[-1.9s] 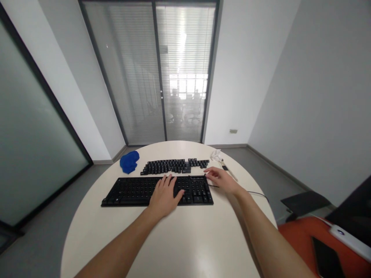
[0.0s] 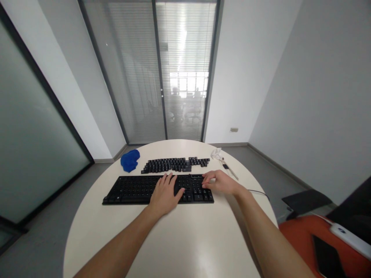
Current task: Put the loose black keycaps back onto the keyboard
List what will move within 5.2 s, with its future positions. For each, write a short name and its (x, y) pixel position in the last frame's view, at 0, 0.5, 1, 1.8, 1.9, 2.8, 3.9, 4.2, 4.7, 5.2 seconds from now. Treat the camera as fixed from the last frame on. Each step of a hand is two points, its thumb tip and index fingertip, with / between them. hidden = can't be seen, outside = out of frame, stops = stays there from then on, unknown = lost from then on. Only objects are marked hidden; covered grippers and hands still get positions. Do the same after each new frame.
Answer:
right hand: (203, 186)/(203, 187) (203, 188)/(206, 189) (203, 188)/(206, 189) (201, 185)/(197, 172) (201, 185)/(197, 172) (207, 171)/(206, 167) (207, 173)/(203, 169) (208, 171)/(207, 173) (209, 172)/(208, 170) (207, 172)/(203, 170)

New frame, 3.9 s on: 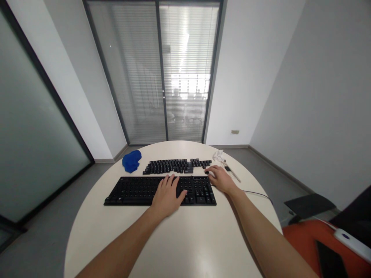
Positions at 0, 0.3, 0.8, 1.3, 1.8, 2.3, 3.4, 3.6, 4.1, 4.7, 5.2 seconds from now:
black keycap: (206, 170) (210, 173) (211, 172) (207, 172) (201, 181) (200, 187) stops
right hand: (210, 175)/(205, 171) (211, 174)/(210, 175) (212, 174)/(210, 172) (210, 174)/(206, 172) (201, 184)/(200, 182) (199, 189)/(199, 187) (204, 189)/(203, 190) (203, 190)/(203, 191) (200, 185)/(199, 175) (199, 186)/(199, 175) (202, 176)/(200, 173)

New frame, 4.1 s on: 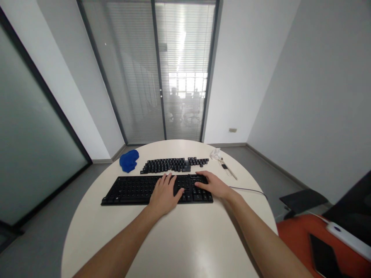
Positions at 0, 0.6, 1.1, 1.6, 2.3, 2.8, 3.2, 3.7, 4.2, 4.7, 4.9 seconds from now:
black keycap: (201, 165) (201, 165) (201, 165) (200, 165) (205, 169) (208, 172) (197, 177) (193, 184) stops
right hand: (196, 183)/(196, 173) (196, 184)/(195, 173) (199, 175)/(197, 171) (198, 168)/(198, 167) (209, 173)/(206, 174) (209, 173)/(208, 172) (199, 179)/(196, 177) (194, 186)/(191, 185) (194, 186)/(191, 185) (194, 186)/(193, 186) (194, 186)/(194, 187)

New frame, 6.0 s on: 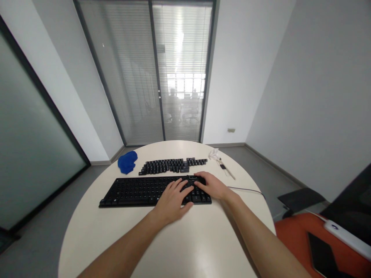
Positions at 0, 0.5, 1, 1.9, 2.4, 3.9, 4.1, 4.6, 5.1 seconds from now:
black keycap: (204, 163) (204, 163) (204, 163) (208, 166) (203, 171) (201, 178) (201, 179) (201, 182) (201, 183)
left hand: (191, 203)/(194, 187) (195, 205)/(194, 189) (195, 204)/(194, 189) (195, 205)/(195, 183) (199, 192)/(195, 176) (202, 204)/(201, 183) stops
right hand: (196, 182)/(193, 175) (195, 182)/(194, 175) (202, 170)/(199, 169) (210, 169)/(208, 169) (203, 172)/(202, 170) (201, 180)/(198, 175) stops

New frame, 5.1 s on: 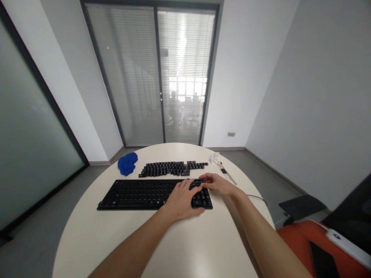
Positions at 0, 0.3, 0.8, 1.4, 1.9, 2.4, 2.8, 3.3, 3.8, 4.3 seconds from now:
black keycap: (202, 167) (202, 167) (202, 167) (205, 175) (196, 185) (195, 187) (197, 186) stops
left hand: (203, 211)/(202, 189) (204, 212)/(202, 190) (204, 208)/(201, 187) (201, 199)/(198, 183) (192, 191)/(194, 186) (191, 191)/(196, 187) (192, 192)/(196, 188) (196, 198)/(198, 190) (201, 209)/(199, 192) (200, 208)/(198, 192)
right hand: (201, 185)/(198, 180) (201, 186)/(198, 181) (205, 173)/(204, 165) (205, 175)/(206, 174) (197, 187)/(196, 185) (197, 188)/(195, 188) (198, 183)/(196, 184) (198, 184)/(196, 179) (199, 185)/(196, 179) (199, 187)/(195, 178)

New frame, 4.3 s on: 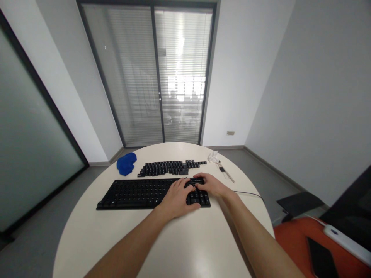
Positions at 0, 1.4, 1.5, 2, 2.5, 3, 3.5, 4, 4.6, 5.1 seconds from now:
black keycap: (198, 166) (204, 171) (203, 174) (189, 183) stops
left hand: (198, 206)/(196, 190) (196, 199)/(194, 185) (193, 197)/(193, 185) (188, 193)/(191, 187) (187, 193)/(189, 188) (187, 192)/(190, 188) (187, 193)/(190, 188) (187, 193)/(190, 186) (188, 193)/(192, 188) (188, 193)/(192, 189)
right hand: (197, 185)/(194, 177) (205, 173)/(203, 171) (204, 174)/(203, 172) (192, 186)/(189, 184) (190, 187)/(188, 186) (190, 187)/(188, 186) (191, 187)/(190, 188) (193, 181)/(191, 181) (193, 183)/(190, 178) (193, 184)/(191, 178)

